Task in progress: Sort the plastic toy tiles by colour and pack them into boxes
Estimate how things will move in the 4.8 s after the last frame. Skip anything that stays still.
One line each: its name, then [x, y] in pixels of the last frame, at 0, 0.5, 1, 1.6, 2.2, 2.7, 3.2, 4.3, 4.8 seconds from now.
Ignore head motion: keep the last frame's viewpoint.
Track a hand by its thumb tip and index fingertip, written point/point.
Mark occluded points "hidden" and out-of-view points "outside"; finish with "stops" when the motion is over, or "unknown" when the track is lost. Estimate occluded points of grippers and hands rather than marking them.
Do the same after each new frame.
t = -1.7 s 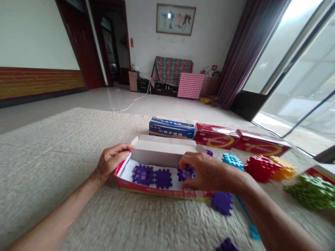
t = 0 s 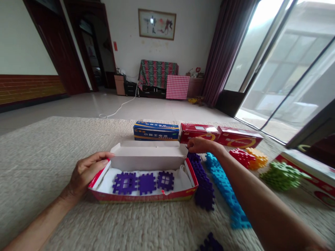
purple window tile: [192, 153] [190, 139] [171, 172] [168, 181] stops
purple square frame tile: hidden hidden hidden hidden [193, 155] [193, 155] [189, 141] [140, 177] [145, 180]
right hand: [191, 150]/[191, 152] [190, 144]/[190, 142] [170, 180]/[168, 170] [194, 146]/[190, 146] [190, 152]/[187, 151] [191, 152]/[190, 153] [191, 144]/[193, 144] [141, 185]/[139, 173] [146, 188]/[144, 177]

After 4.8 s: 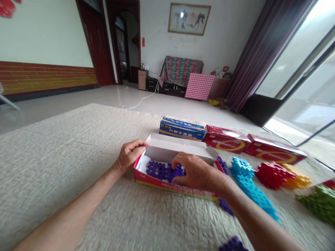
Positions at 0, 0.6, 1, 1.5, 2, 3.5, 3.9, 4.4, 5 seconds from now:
solid purple square tile: [227, 206] [227, 206] [227, 206] [228, 201] [220, 166] [195, 180] stops
solid purple square tile: hidden hidden hidden hidden [241, 205] [229, 194] [209, 162] [177, 175] [176, 178]
right hand: [176, 179]/[173, 169] [228, 156]/[226, 157] [237, 209]/[232, 191] [231, 209]/[225, 191] [227, 178]/[222, 161] [227, 199]/[225, 184] [206, 170]/[206, 153] [175, 181]/[172, 162] [232, 188]/[227, 176]

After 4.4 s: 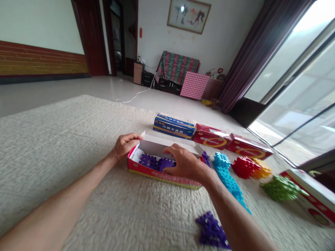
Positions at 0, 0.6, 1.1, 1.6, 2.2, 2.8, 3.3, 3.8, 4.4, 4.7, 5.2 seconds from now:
purple window tile: hidden hidden [210, 179] [217, 167] [149, 157] [147, 162] [149, 164] stops
right hand: [166, 169]/[164, 154] [211, 176]/[208, 166] [205, 182]/[205, 172] [214, 171]/[216, 160] [148, 163]/[148, 151] [152, 158]/[141, 164] [155, 153]/[143, 156] [223, 163]/[218, 160] [202, 179]/[204, 166] [201, 176]/[202, 171] [201, 178]/[201, 172]

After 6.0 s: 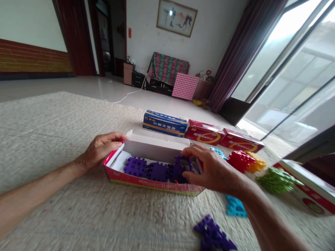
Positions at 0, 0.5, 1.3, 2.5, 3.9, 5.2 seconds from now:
open red cardboard box with white lining: [154, 166] [153, 166] [145, 164] [148, 165] [154, 169] [158, 169]
purple square frame tile: [183, 165] [179, 171] stops
purple square frame tile: hidden hidden [202, 169] [196, 171] [202, 173] [194, 151]
left hand: [123, 143]/[126, 142] [124, 144]/[125, 142] [119, 141]/[120, 139] [118, 144]/[120, 140] [122, 146]/[123, 143] [121, 146]/[125, 145]
right hand: [187, 171]/[181, 157] [212, 148]/[210, 145] [203, 174]/[200, 160] [201, 177]/[192, 166] [204, 176]/[199, 167] [198, 161]/[193, 146]

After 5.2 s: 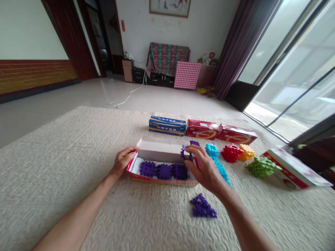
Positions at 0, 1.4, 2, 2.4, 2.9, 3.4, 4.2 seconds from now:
open red cardboard box with white lining: [163, 166] [158, 161] [159, 159] [161, 159] stops
purple square frame tile: [187, 153] [162, 164] stops
purple window tile: hidden [199, 160] [199, 160] [199, 160] [199, 160] [199, 160] [148, 155]
left hand: [136, 153]/[138, 151] [134, 149]/[135, 145] [137, 146]/[137, 144] stops
right hand: [188, 161]/[185, 151] [197, 170]/[190, 163] [200, 164]/[202, 155] [198, 163]/[199, 155] [203, 159]/[205, 151] [197, 163]/[199, 155] [147, 161]/[147, 150]

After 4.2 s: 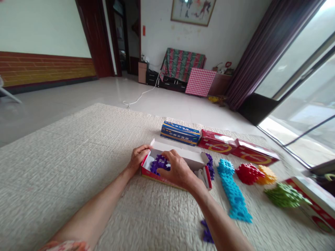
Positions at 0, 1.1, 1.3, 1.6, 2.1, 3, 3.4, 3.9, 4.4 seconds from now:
purple window tile: hidden [207, 172] [207, 170] [209, 169] [181, 162] [189, 176] stops
purple square tile: hidden hidden hidden hidden hidden [210, 170] [210, 169] [209, 169] [212, 158]
left hand: [149, 151]/[152, 150] [159, 147]/[163, 146] [162, 150]/[166, 151] [158, 150]/[164, 151] [156, 149]/[161, 151] stops
right hand: [160, 170]/[161, 158] [214, 170]/[210, 163] [212, 171]/[207, 165] [214, 169]/[209, 166] [185, 159]/[181, 158] [220, 160]/[216, 159] [208, 174]/[206, 163] [204, 173]/[207, 168] [211, 165]/[213, 154]

